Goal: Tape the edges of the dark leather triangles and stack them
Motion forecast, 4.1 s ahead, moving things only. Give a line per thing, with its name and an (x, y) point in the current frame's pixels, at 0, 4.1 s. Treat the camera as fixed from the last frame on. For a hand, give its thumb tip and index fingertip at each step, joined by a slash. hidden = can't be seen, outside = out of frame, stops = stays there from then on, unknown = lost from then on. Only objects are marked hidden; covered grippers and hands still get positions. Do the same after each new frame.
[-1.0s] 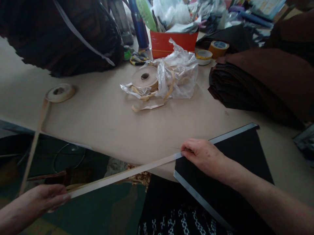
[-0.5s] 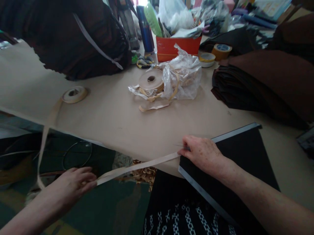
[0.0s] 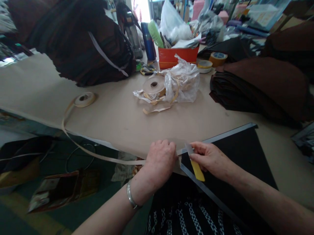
dark leather triangle: (235, 160) outside
dark leather triangle: (262, 80) (277, 116)
double-sided tape strip: (123, 161) (176, 144)
left hand: (174, 153)/(173, 154) (181, 143)/(177, 147)

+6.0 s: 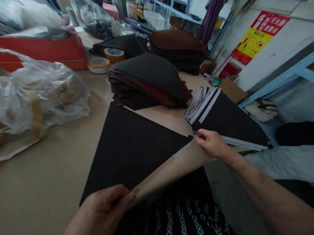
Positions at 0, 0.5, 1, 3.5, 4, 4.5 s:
double-sided tape strip: (164, 164) (161, 167) (160, 168) (96, 225) (98, 221) outside
yellow-handled knife: (195, 133) (193, 133) (193, 136) (187, 137) (183, 138) (102, 209)
right hand: (198, 138)/(199, 142) (193, 138)/(194, 141) (192, 139)/(192, 138) (183, 149)/(182, 146) (181, 148)/(180, 144) (101, 218)/(107, 210)

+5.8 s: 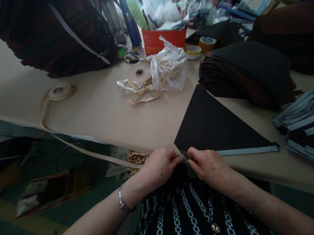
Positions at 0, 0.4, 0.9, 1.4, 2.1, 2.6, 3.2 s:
dark leather triangle: (213, 125) (213, 125) (205, 130) (215, 141) (225, 155) stops
double-sided tape strip: (123, 163) (126, 162) (164, 126) (185, 141) (215, 146) (211, 136) (203, 125)
yellow-handled knife: (190, 163) (200, 160) (248, 116) (249, 147) (243, 141) (229, 121) (250, 105)
left hand: (181, 160)/(175, 170) (180, 154)/(175, 164) (164, 131)/(162, 136) (181, 141)/(179, 148) (213, 148)/(206, 156) (202, 142)/(196, 148) (181, 132)/(175, 141)
right hand: (191, 160)/(192, 162) (201, 156)/(203, 161) (240, 118)/(239, 114) (248, 148)/(251, 152) (236, 153)/(226, 145) (227, 128)/(229, 131) (246, 112)/(245, 112)

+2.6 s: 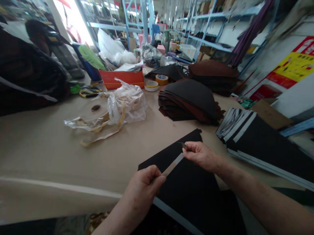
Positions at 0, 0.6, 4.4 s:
double-sided tape strip: (173, 166) (169, 152) (91, 196)
yellow-handled knife: (185, 146) (201, 125) (142, 154)
left hand: (165, 176)/(160, 185) (146, 168)/(142, 180) (41, 199)/(45, 190)
right hand: (184, 153)/(187, 156) (200, 131)/(200, 131) (142, 158)/(145, 161)

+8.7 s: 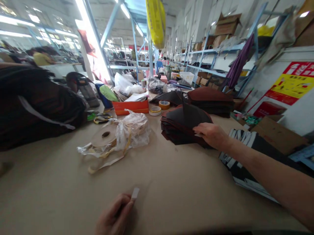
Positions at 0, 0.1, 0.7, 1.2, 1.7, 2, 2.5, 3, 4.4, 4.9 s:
dark leather triangle: (190, 116) (186, 128) (181, 137) (172, 185) (170, 182) stops
double-sided tape strip: hidden (134, 193) (137, 194) (159, 229) (188, 229) (199, 221) (205, 217) (202, 215) (156, 229) (129, 233)
yellow-handled knife: hidden (195, 159) (195, 157) outside (202, 206) (212, 201) (249, 205) (246, 211) (222, 201) (220, 200)
right hand: (198, 133)/(193, 133) (195, 151)/(191, 154) (194, 162)/(190, 162) (194, 227)/(186, 215) (192, 225)/(193, 227) (205, 214)/(209, 218) (239, 210)/(243, 216) (237, 211)/(238, 218) (212, 210)/(215, 214) (210, 213)/(215, 212)

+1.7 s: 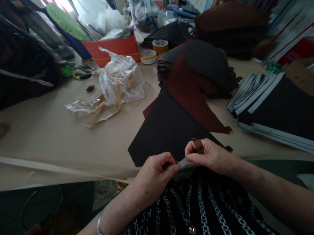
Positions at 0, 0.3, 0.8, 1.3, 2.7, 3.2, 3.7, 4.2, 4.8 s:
double-sided tape strip: (183, 163) (195, 157) (200, 154) (197, 153) (155, 164) (131, 167) (129, 167) (103, 173) (102, 175)
yellow-handled knife: (199, 146) (211, 142) (247, 144) (241, 148) (220, 142) (218, 142) (220, 142) (165, 157) (139, 165)
left hand: (179, 166)/(174, 175) (190, 161)/(184, 170) (173, 159)/(163, 168) (174, 155)/(163, 164) (99, 173)/(95, 183) (39, 181)/(33, 190) (26, 180)/(12, 192) (18, 185)/(5, 194) (92, 166)/(94, 162)
right hand: (187, 160)/(188, 162) (202, 152)/(205, 155) (234, 148)/(238, 152) (231, 149)/(231, 154) (208, 149)/(210, 152) (206, 151)/(210, 151) (209, 153)/(210, 148) (157, 160)/(161, 168) (129, 163)/(129, 170)

